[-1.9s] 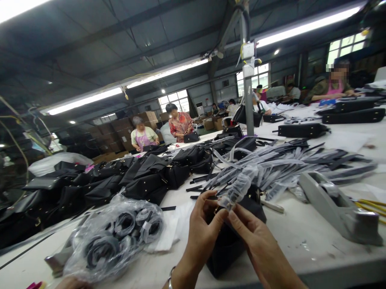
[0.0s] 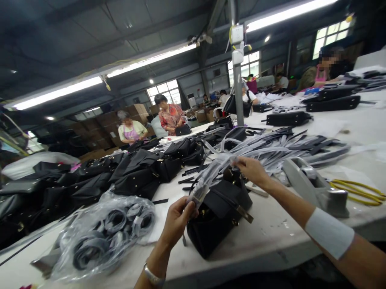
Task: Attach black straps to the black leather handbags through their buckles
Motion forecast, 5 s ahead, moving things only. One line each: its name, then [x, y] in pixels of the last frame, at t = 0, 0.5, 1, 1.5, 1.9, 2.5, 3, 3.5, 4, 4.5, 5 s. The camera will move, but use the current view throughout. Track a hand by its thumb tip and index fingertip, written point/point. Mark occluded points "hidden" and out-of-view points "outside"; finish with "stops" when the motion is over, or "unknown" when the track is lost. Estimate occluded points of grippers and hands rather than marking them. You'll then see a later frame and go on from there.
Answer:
black handbag with plastic-wrapped strap: [218, 213] [218, 214] [212, 213] [209, 213] [211, 213] [214, 214] [220, 222] [244, 212] [252, 210] [254, 213] [257, 217]
left hand: [196, 199]/[197, 211] [204, 208]/[204, 201] [210, 244]/[208, 239] [212, 235]/[211, 232] [212, 231]/[211, 227] [212, 229]/[211, 223] [216, 233]/[220, 224] [249, 226]/[246, 224] [257, 223]/[247, 227] [262, 222]/[245, 226] [253, 222]/[241, 226]
right hand: [233, 163]/[230, 164] [229, 173]/[225, 164] [218, 231]/[217, 225] [219, 235]/[220, 230] [220, 233]/[222, 224] [217, 225]/[223, 226] [221, 222]/[218, 222] [253, 219]/[254, 210] [255, 227]/[256, 228] [256, 225]/[255, 227] [261, 201]/[256, 203]

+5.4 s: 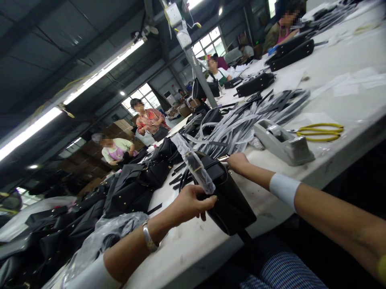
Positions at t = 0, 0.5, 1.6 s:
black handbag with plastic-wrapped strap: [222, 194] [216, 197] [208, 190]
T-handle screwdriver tool: [224, 160] [275, 206] [253, 207]
right hand: [223, 163]/[225, 159] [247, 194]/[242, 197] [224, 208]/[229, 212]

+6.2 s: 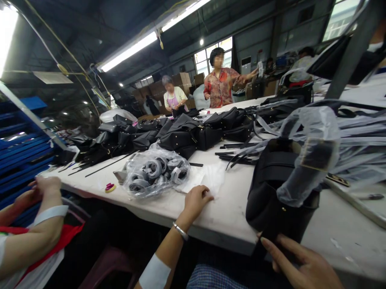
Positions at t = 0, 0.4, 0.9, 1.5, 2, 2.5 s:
small clear plastic sleeve: [211, 183] [221, 228] [205, 177] [223, 246] [230, 252] [238, 259]
left hand: [211, 197]/[210, 193] [223, 207]/[223, 212] [202, 172]/[205, 170] [226, 232]/[217, 238] [230, 253]/[225, 255] [242, 239]/[244, 247]

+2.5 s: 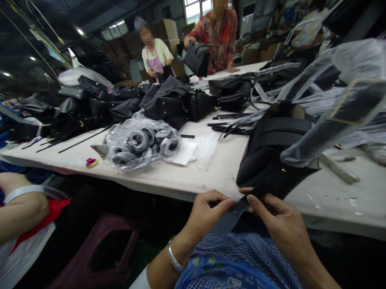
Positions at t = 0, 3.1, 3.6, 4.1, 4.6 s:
black handbag with plastic-wrapped strap: [276, 157] [288, 159] [283, 155] [278, 159] [281, 154]
small clear plastic sleeve: [230, 217] [259, 197] [253, 199] stops
left hand: [235, 200]/[236, 207] [273, 190]/[251, 184] [259, 189]/[258, 194] [257, 191]/[256, 197] [258, 188]/[256, 188]
right hand: [247, 197]/[243, 192] [269, 192]/[269, 206] [268, 187]/[264, 200] stops

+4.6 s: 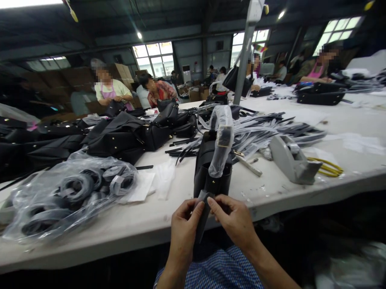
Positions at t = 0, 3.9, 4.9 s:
left hand: [204, 201]/[205, 201] [206, 210]/[204, 212] [205, 214]/[207, 223]
right hand: [208, 199]/[210, 212] [282, 199]/[281, 207] [212, 211]/[209, 216]

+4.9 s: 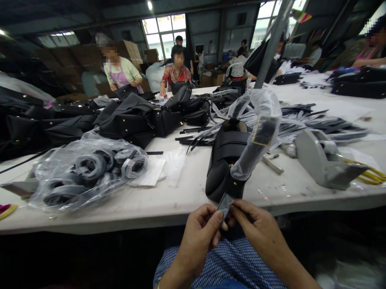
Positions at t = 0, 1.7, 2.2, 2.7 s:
black handbag with plastic-wrapped strap: [228, 165] [225, 165] [231, 172] [242, 170]
small clear plastic sleeve: [224, 209] [224, 216] [236, 208] [191, 193]
left hand: [223, 210]/[224, 219] [224, 216]/[226, 226] [238, 214]/[241, 223] [198, 194]/[189, 178]
right hand: [229, 207]/[224, 211] [228, 202]/[217, 213] [279, 77]/[259, 100] [271, 48]/[268, 67]

